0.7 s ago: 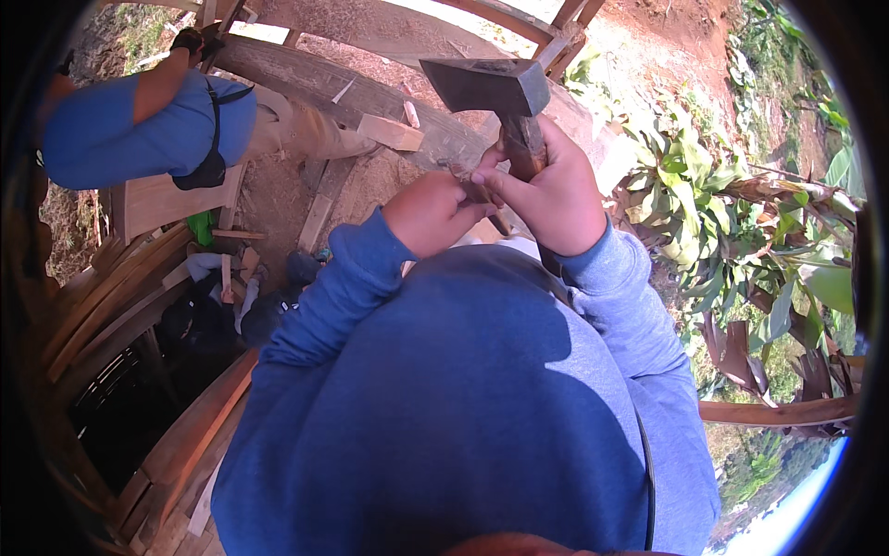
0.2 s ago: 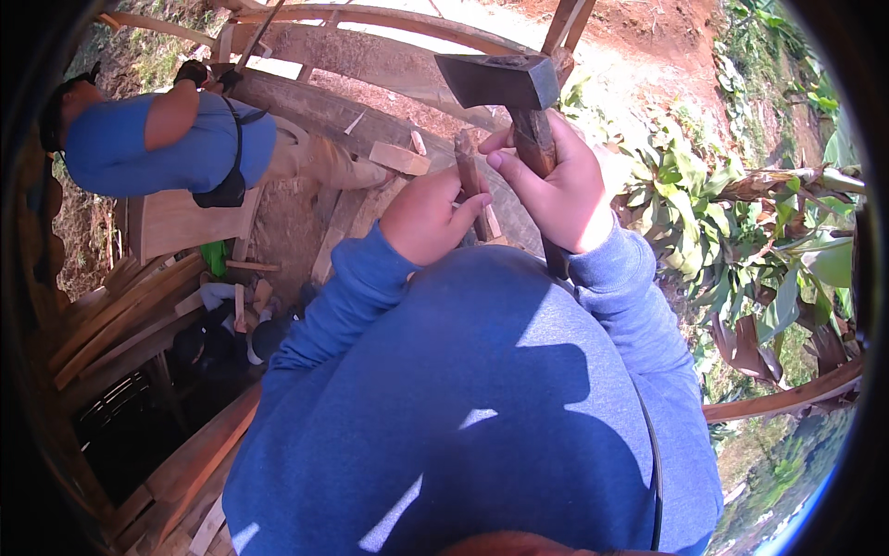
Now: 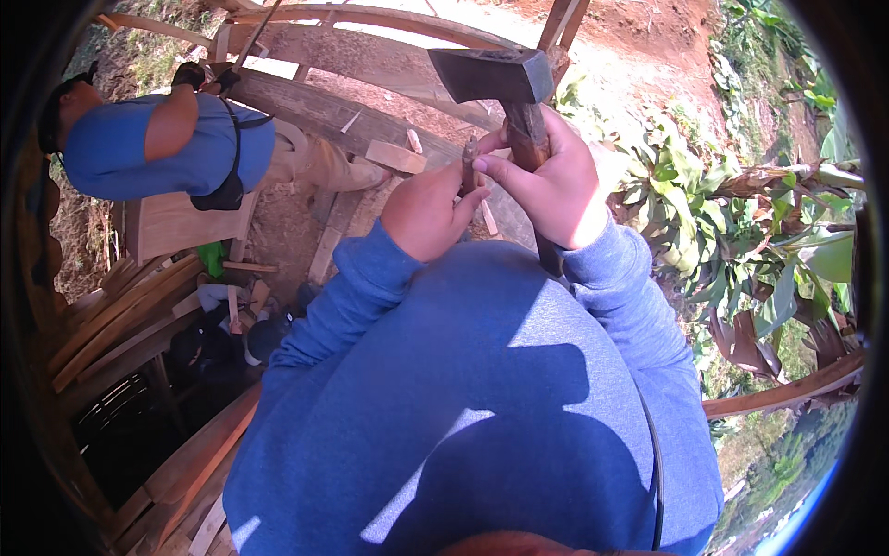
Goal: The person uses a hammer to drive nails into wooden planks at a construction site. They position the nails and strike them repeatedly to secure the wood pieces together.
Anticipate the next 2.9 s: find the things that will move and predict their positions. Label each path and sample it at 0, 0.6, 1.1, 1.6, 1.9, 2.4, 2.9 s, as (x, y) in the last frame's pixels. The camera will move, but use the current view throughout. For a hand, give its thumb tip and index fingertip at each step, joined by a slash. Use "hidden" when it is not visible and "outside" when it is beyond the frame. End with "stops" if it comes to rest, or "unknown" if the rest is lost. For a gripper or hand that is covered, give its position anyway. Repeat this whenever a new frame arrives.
hatchet with wooden handle: (522, 118) (527, 115) (503, 178) (507, 176) (498, 188) stops
short wooden peg: (471, 175) (467, 173) (476, 182) (478, 197) stops
left hand: (477, 191)/(474, 175) (478, 192)/(470, 180) (486, 183)/(483, 177) (487, 190)/(483, 192) stops
right hand: (482, 161)/(493, 124) (492, 157)/(502, 125) (497, 202)/(511, 194) (502, 199)/(514, 187) (497, 212)/(509, 197) (496, 210)/(507, 199) (496, 217)/(508, 205)

